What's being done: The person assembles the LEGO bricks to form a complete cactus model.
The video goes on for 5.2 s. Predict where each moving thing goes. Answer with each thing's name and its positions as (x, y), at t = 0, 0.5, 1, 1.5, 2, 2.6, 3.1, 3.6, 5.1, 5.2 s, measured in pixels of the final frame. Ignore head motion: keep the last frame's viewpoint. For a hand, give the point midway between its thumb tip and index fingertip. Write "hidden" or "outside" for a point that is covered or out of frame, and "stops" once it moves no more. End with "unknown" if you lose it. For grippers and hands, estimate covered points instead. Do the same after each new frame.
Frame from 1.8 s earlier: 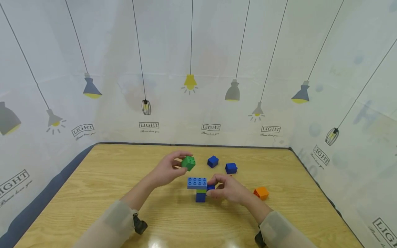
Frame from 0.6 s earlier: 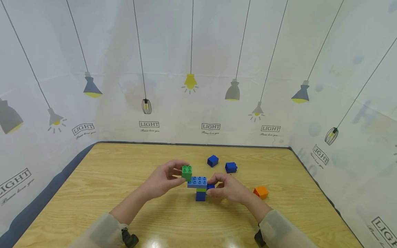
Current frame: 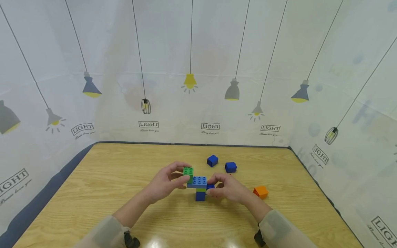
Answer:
right hand: (207, 185) (207, 185) (207, 185) (207, 185) (207, 185) (207, 185) (207, 185) (209, 184) (228, 178) (228, 179)

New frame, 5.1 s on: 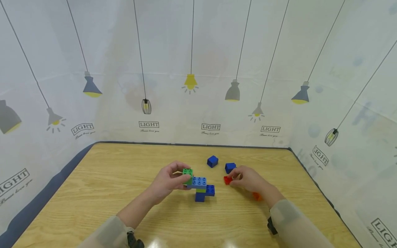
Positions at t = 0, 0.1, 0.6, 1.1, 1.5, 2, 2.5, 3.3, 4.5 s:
red flat brick: (228, 180) (228, 182) (229, 184) (226, 181) (226, 184) (219, 184) (216, 187) stops
right hand: (228, 179) (228, 180) (226, 181) (222, 179) (224, 182) (216, 182) (212, 184) stops

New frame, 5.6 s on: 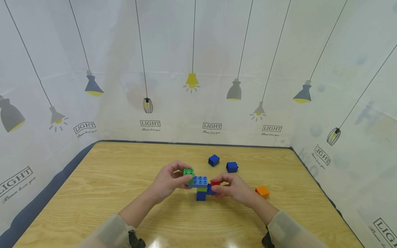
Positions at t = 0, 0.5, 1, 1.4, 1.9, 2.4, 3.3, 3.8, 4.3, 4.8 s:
orange square brick: (262, 192) (262, 192) (262, 192) (262, 192) (261, 192) (257, 185) (233, 177) (224, 181) stops
right hand: (212, 182) (221, 175) (246, 170) (256, 179) (257, 188) (252, 182) (229, 174) (221, 178) stops

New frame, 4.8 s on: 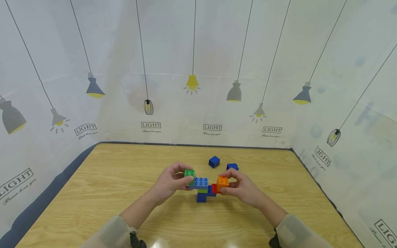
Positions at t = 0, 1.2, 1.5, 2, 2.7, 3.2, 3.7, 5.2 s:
right hand: (219, 181) (218, 176) (217, 177) (218, 176) (228, 172) (238, 165) (238, 162) (232, 167)

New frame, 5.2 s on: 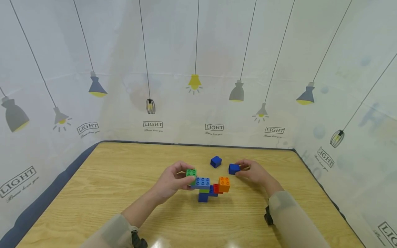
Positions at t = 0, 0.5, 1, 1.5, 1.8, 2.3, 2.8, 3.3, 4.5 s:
dark blue square brick: (234, 169) (236, 169) (237, 165) (232, 162) (225, 163) (217, 166) (209, 173) (206, 177) (206, 177)
right hand: (233, 167) (235, 167) (236, 163) (230, 159) (224, 160) (216, 162) (208, 170) (205, 170) (203, 171)

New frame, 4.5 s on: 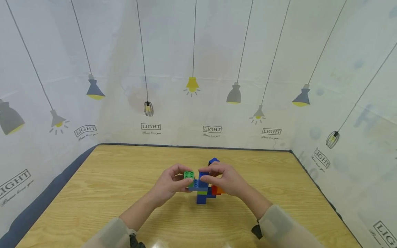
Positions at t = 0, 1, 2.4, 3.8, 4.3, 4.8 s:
right hand: (201, 172) (201, 172) (201, 173) (224, 158) (222, 158) (215, 160)

